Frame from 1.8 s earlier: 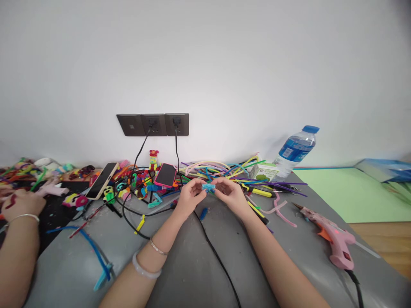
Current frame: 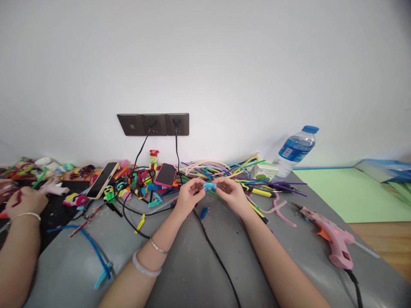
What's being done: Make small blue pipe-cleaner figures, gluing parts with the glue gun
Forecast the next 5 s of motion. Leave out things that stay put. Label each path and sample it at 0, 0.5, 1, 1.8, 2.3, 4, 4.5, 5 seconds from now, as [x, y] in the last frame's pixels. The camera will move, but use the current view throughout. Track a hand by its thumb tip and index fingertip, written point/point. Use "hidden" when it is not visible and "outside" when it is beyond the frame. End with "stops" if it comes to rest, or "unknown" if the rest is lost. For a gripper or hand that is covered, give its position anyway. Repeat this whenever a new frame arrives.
pink hot glue gun: [333, 235] [333, 235] [333, 235] [333, 235] [333, 235] [362, 218] [246, 194] [236, 196]
right hand: [213, 188]/[212, 184] [213, 188]/[212, 184] [213, 188]/[212, 184] [213, 188]/[212, 185] [212, 188]/[211, 185] [343, 220]/[339, 223] [240, 199]/[234, 204] [235, 203]/[234, 214]

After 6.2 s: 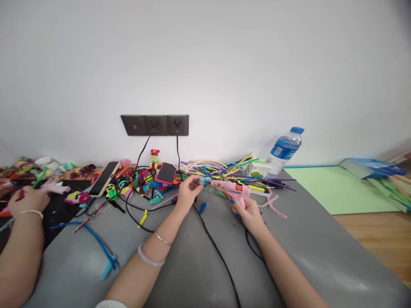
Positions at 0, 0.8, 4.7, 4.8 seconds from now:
light blue folded pipe-cleaner figure: [205, 181] [203, 180] [220, 210] [220, 209]
pink hot glue gun: [232, 189] [235, 188] [317, 220] [317, 220]
left hand: [203, 185]/[202, 180] [201, 184]/[201, 178] [216, 211]/[218, 207] [216, 211]/[218, 207]
right hand: [230, 198]/[237, 212] [230, 198]/[236, 211] [283, 217]/[284, 217] [258, 219]/[257, 213]

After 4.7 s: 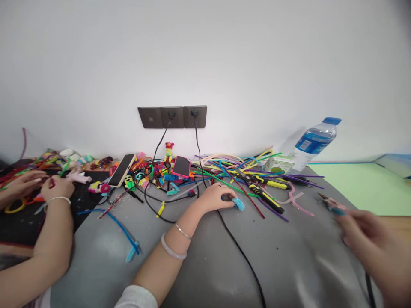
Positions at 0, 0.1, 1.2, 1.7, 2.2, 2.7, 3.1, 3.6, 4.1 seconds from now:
left hand: [234, 205]/[236, 201] [234, 205]/[236, 201] [231, 201]/[235, 197] [231, 203]/[234, 199] [231, 203]/[234, 198] [231, 203]/[234, 199] [232, 205]/[234, 199] [230, 208]/[233, 197] [223, 181]/[226, 179]
right hand: [313, 214]/[312, 214] [283, 215]/[281, 209] [246, 209]/[246, 206] [243, 209]/[243, 205] [244, 207]/[242, 205] [243, 208]/[241, 204] [240, 209]/[239, 203] [245, 210]/[247, 201] [257, 159]/[253, 162]

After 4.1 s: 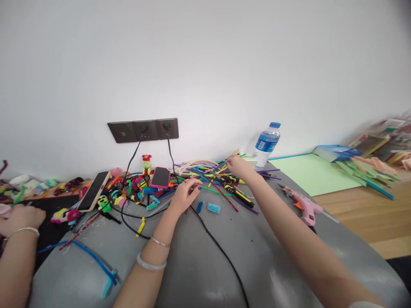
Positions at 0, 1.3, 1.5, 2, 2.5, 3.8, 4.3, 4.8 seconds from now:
light blue pipe-cleaner strand: hidden [222, 169] [221, 172] [220, 177] [212, 190] [204, 183] [204, 183] [203, 178]
left hand: [199, 187]/[202, 185] [201, 187]/[205, 185] [204, 187]/[207, 186] [209, 188]/[208, 192] [201, 181]/[200, 180] [203, 183]/[199, 181] [202, 181]/[201, 180] [192, 176]/[190, 177]
right hand: [228, 163]/[226, 165] [219, 169]/[215, 176] [220, 168]/[222, 179] [220, 168]/[223, 180] [218, 172]/[217, 181] [208, 184]/[206, 194] [207, 184]/[201, 190] [209, 181]/[207, 177]

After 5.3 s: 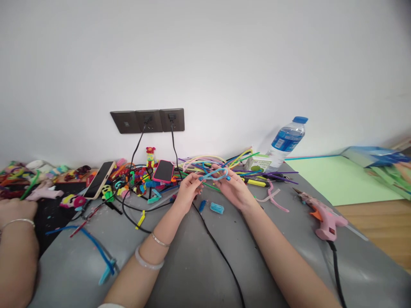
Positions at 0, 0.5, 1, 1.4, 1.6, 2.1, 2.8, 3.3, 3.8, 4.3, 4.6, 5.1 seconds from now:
light blue pipe-cleaner strand: [214, 175] [221, 179] [222, 182] [221, 181] [220, 184] [207, 179] [194, 171] [197, 173] [197, 175] [200, 176] stops
yellow and black pliers: [250, 183] [250, 183] [250, 183] [250, 183] [250, 183] [250, 183] [249, 179] [258, 166] [231, 194] [221, 192] [231, 177] [238, 177]
left hand: [204, 178]/[200, 180] [215, 186]/[211, 190] [217, 190]/[212, 192] [217, 191]/[212, 193] [217, 190]/[215, 189] [213, 185]/[216, 188] [200, 175]/[200, 179] [201, 177]/[201, 183] [200, 178]/[201, 183] [200, 183]/[204, 182] [200, 182]/[202, 181] [197, 182]/[203, 176]
right hand: [224, 176]/[219, 173] [228, 169]/[226, 170] [231, 171]/[231, 172] [229, 170]/[229, 167] [224, 174]/[223, 170] [223, 176]/[219, 171] [242, 183]/[240, 172] [267, 158]/[249, 163] [232, 191]/[215, 201] [219, 194]/[209, 191] [228, 180]/[220, 175] [231, 182]/[235, 169]

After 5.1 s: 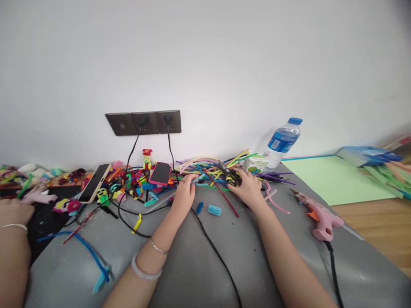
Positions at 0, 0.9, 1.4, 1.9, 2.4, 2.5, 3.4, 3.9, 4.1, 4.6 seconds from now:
light blue folded pipe-cleaner figure: [215, 210] [215, 210] [215, 211] [216, 207] [207, 184] stops
light blue pipe-cleaner strand: [198, 179] [213, 182] [226, 176] [232, 173] [225, 180] [225, 182] [223, 184] stops
yellow and black pliers: [234, 179] [250, 186] stops
left hand: [194, 184]/[200, 178] [205, 189]/[210, 186] [214, 210]/[214, 195] [211, 207]/[211, 203] [204, 190]/[202, 188] [204, 190]/[202, 187] [207, 189]/[203, 184] stops
right hand: [229, 183]/[232, 170] [217, 181]/[216, 184] [225, 175]/[224, 175] [232, 170]/[232, 171] [217, 180]/[222, 181] [214, 182]/[220, 182] [213, 183]/[218, 183] [213, 184]/[216, 184] stops

